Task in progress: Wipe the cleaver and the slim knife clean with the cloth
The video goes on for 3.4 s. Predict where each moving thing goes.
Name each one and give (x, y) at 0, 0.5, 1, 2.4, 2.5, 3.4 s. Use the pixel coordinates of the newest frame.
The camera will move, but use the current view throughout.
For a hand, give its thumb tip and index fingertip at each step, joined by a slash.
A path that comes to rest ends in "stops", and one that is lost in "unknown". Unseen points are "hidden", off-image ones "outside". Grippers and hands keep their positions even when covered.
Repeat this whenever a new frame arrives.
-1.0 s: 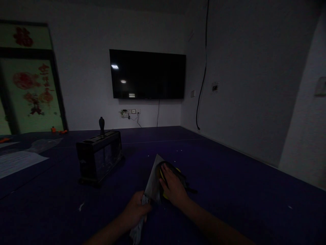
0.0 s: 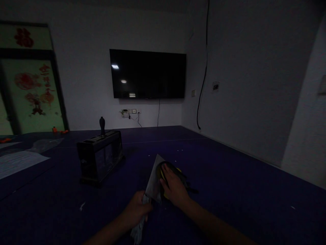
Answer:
steel cleaver with patterned handle: (151, 191) (150, 191) (150, 190) (143, 182) (142, 182) (125, 137)
left hand: (153, 208)/(151, 206) (152, 208)/(153, 206) (151, 207)/(151, 205) (141, 196)/(142, 200) (140, 197)/(141, 201) (121, 154)/(115, 148)
right hand: (161, 180)/(161, 168) (161, 180)/(160, 167) (161, 178)/(161, 168) (164, 175)/(159, 171) (164, 175)/(159, 172) (163, 176)/(158, 175)

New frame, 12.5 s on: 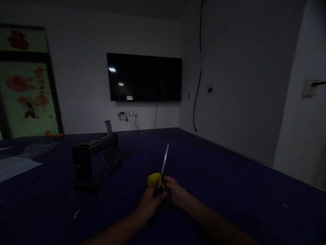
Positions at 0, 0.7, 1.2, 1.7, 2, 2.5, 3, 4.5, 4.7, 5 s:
slim knife with black handle: (162, 172) (164, 172) (166, 169) (167, 173) (168, 174) (170, 175) stops
yellow and gray cloth: (159, 185) (161, 185) (163, 180) (165, 178) (165, 184) (167, 182) (168, 180) hidden (170, 181) (169, 182)
left hand: (167, 192)/(163, 197) (167, 189)/(163, 197) (165, 190)/(162, 198) (167, 191)/(165, 199) (168, 190)/(167, 202) (169, 192)/(168, 201) (169, 191)/(169, 200) (170, 195)/(167, 205) stops
right hand: (159, 181)/(157, 181) (161, 176)/(159, 177) (165, 169)/(162, 170) (167, 168)/(161, 170) (163, 172)/(160, 175) unknown

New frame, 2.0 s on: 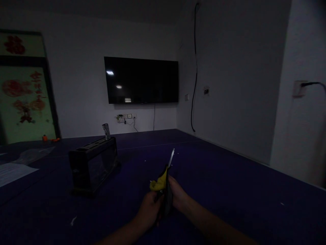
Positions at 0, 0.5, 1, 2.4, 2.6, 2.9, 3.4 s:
slim knife with black handle: (166, 176) (168, 177) (170, 177) (170, 180) (170, 179) (170, 179) (172, 183)
yellow and gray cloth: (164, 186) (165, 184) (166, 182) hidden (169, 183) (168, 184) (173, 182)
left hand: (166, 192)/(166, 205) (168, 194)/(167, 204) (168, 193)/(168, 202) (169, 197)/(166, 207) (169, 197)/(165, 207) stops

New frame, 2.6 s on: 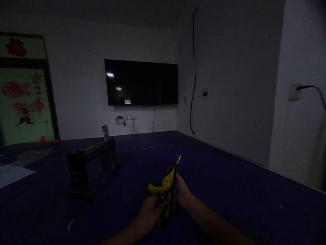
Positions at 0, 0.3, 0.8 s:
right hand: (169, 170)/(166, 178) (168, 171)/(165, 179) (176, 166)/(173, 172)

